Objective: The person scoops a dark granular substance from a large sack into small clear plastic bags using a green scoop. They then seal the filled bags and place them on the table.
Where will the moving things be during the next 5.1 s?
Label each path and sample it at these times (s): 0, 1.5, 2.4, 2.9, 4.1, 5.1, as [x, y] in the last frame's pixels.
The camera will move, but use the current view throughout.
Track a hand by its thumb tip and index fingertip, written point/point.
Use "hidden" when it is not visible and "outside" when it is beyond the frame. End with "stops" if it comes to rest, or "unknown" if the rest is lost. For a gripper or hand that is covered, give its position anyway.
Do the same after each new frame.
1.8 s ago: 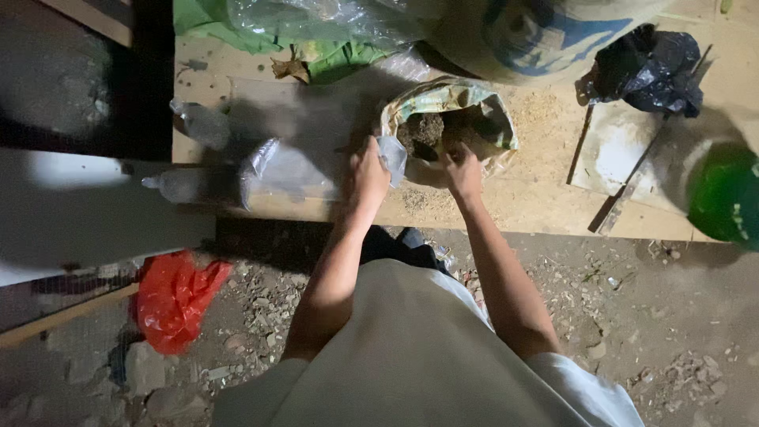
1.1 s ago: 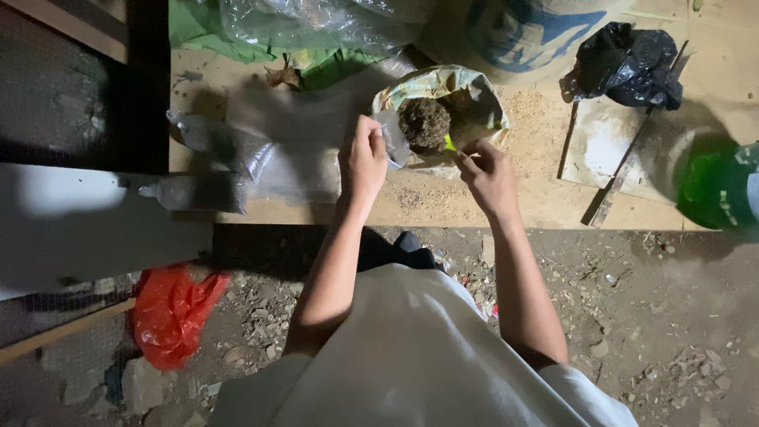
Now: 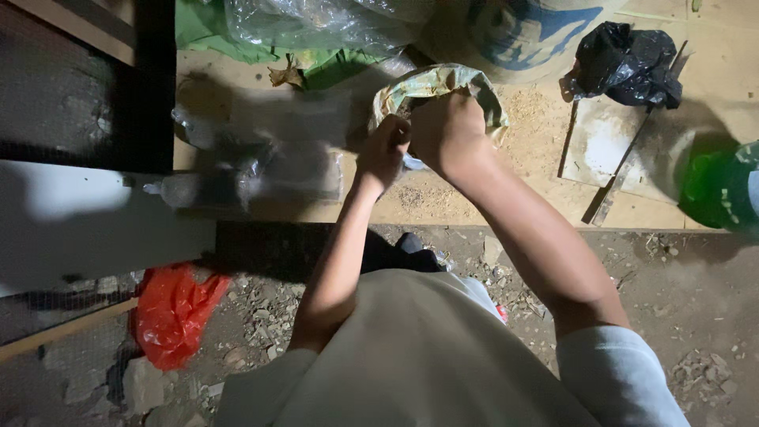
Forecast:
green scoop: hidden hidden [426, 128] [415, 133] [403, 133] [434, 145]
small clear plastic bag: [410, 154] [403, 183] [384, 155] [393, 157] [398, 160] [395, 171]
left hand: [402, 140]/[408, 134] [401, 186]/[392, 153] [371, 154]/[363, 139] [375, 140]/[372, 141] [382, 144]/[385, 146] [393, 167]/[372, 142]
right hand: [407, 143]/[434, 126] [413, 161]/[421, 163] [447, 147]/[442, 142] [447, 145]/[449, 150] [418, 135]/[426, 142] [444, 152]/[447, 151]

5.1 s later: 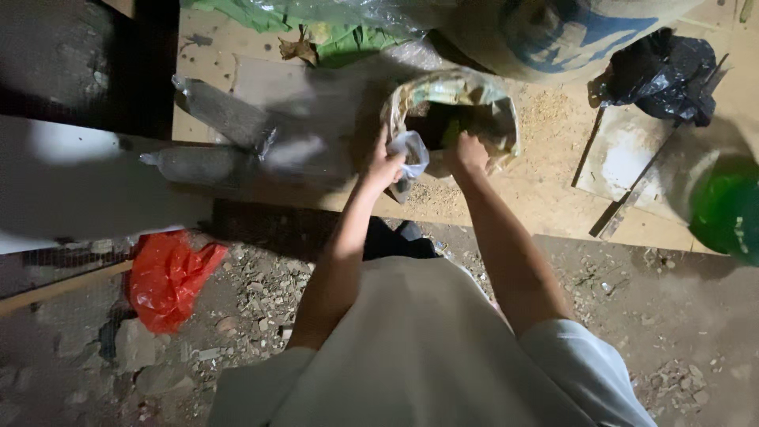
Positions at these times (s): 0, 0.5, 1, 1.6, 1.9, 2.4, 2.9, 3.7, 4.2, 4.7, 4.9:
green scoop: [451, 130] [434, 127] [416, 122] [428, 113] [443, 116] [428, 142] [437, 162] [461, 113] [442, 110] [423, 118] [419, 104]
small clear plastic bag: [408, 158] [416, 166] [406, 162] [401, 154] [404, 152] [410, 163] [429, 167] [398, 162] [418, 157] [413, 157] [404, 154]
left hand: [406, 154]/[386, 123] [411, 169]/[404, 135] [398, 161]/[390, 134] [384, 154]/[383, 154] [382, 152]/[383, 156] [390, 137]/[388, 140] [419, 151]/[422, 148] [394, 142]/[389, 141] [412, 138]/[410, 135] [409, 136]/[406, 136] [396, 133]/[391, 129]
right hand: [460, 138]/[463, 138] [423, 145]/[425, 140] [426, 135]/[426, 137] [449, 141]/[447, 143] [466, 152]/[468, 158] [462, 177]/[463, 169] [453, 153]/[462, 156] [487, 121]/[489, 128] [448, 125]/[452, 124] [433, 120]/[434, 120] [442, 122]/[441, 124]

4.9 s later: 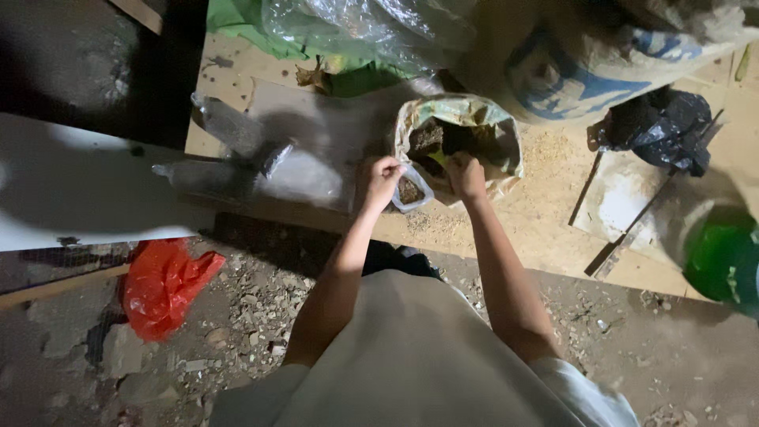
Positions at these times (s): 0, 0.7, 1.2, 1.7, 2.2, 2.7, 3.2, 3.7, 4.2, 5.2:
green scoop: [428, 144] [443, 208] [425, 245] [428, 252] [433, 281] [449, 184] [435, 198] stops
small clear plastic bag: [410, 190] [411, 190] [406, 190] [419, 192] [411, 186] [409, 187] [409, 195] [399, 213] [410, 201] [426, 204]
left hand: [404, 169]/[400, 165] [400, 164]/[400, 157] [405, 159]/[405, 159] [420, 161]/[417, 157] [401, 162]/[408, 157] [399, 161]/[400, 163] [402, 170]/[404, 171] [393, 201]/[401, 186] [386, 188]/[386, 185] [432, 180]/[423, 184]
right hand: [450, 163]/[449, 164] [472, 197]/[467, 194] [467, 204]/[467, 205] [456, 181]/[461, 183] [466, 176]/[474, 185] [459, 173]/[464, 172] [424, 186]/[421, 197] [414, 203]/[418, 208] [446, 202]/[449, 206] [466, 187]/[438, 200]

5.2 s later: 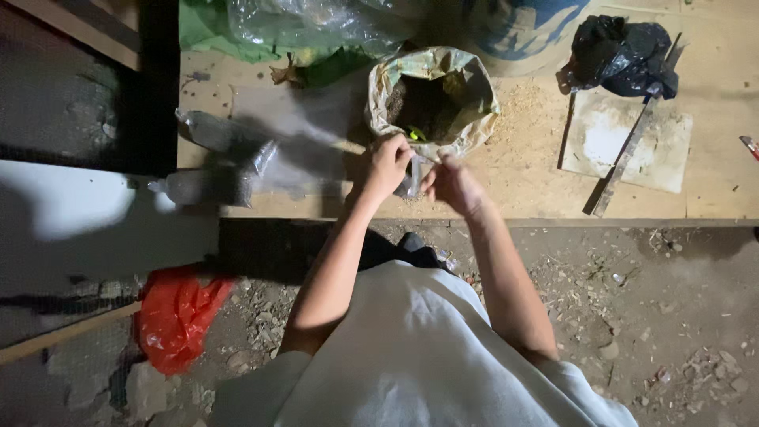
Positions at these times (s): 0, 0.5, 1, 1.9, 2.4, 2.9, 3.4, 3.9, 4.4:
small clear plastic bag: [412, 176] [394, 167] [391, 171] [386, 171] [385, 167] [379, 149] [366, 128] [420, 199] [447, 204]
left hand: [413, 151]/[405, 157] [414, 185]/[407, 187] [398, 190]/[371, 160] [387, 197]/[379, 196] [403, 200]/[395, 199] [402, 189]/[401, 191] [422, 189]/[421, 192] [438, 157]/[444, 151] [437, 159]/[444, 153]
right hand: [444, 148]/[421, 166] [404, 168]/[387, 171] [387, 174]/[369, 166] [379, 181]/[376, 181] [388, 170]/[385, 165] [379, 148]/[383, 156] [391, 184]/[398, 187] [472, 162]/[461, 150] [494, 165]/[487, 150]

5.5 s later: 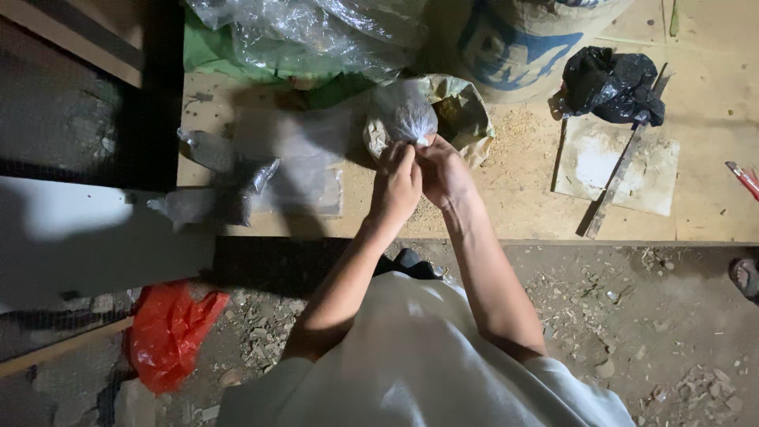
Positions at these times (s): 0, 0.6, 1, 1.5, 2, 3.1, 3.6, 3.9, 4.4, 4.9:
small clear plastic bag: [406, 114] [417, 135] [423, 156] [420, 164] [420, 167] [423, 185] [431, 186] [433, 182] [410, 172] [336, 172]
left hand: [416, 160]/[409, 142] [419, 146]/[424, 128] [426, 144]/[420, 135] [414, 140]/[415, 139] [417, 144]/[411, 141] [417, 156]/[423, 151] [428, 165]/[427, 137] [429, 164]/[417, 131] [398, 152]/[384, 134] [316, 161]/[347, 151]
right hand: [424, 150]/[419, 137] [424, 157]/[426, 145] [432, 150]/[432, 137] [417, 147]/[418, 136] [424, 144]/[427, 132] [432, 127]/[435, 147] [450, 117]/[449, 138] [449, 112]/[447, 134] [435, 111]/[423, 114] [377, 188]/[382, 162]

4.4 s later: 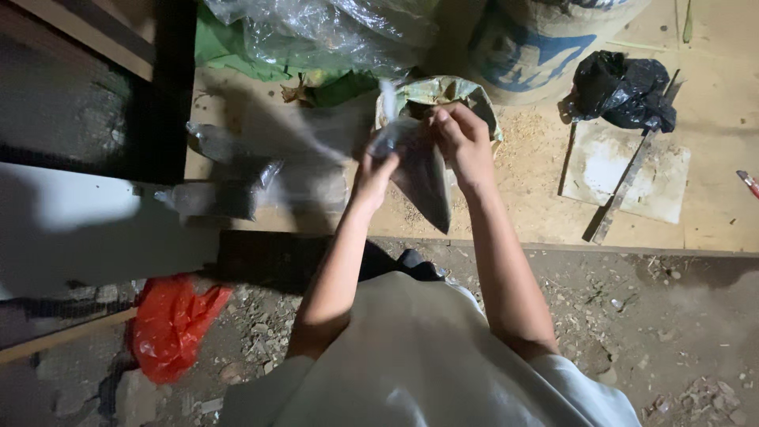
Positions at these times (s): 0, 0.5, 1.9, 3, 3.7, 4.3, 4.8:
small clear plastic bag: [415, 170] [340, 170] [217, 143] [206, 160] stops
small clear plastic bag: hidden hidden hidden [310, 182] [321, 184] [436, 227] [478, 199]
left hand: [400, 152]/[386, 134] [319, 161]/[349, 151] [297, 187]/[280, 182] [353, 204]/[341, 192] [371, 199]/[371, 195] [389, 195]/[376, 188] [433, 207]/[439, 202]
right hand: [438, 111]/[426, 114] [379, 188]/[385, 163] [304, 179]/[293, 161] [356, 182]/[352, 182] [381, 181]/[377, 181] [472, 185]/[465, 181] [523, 173]/[516, 163]

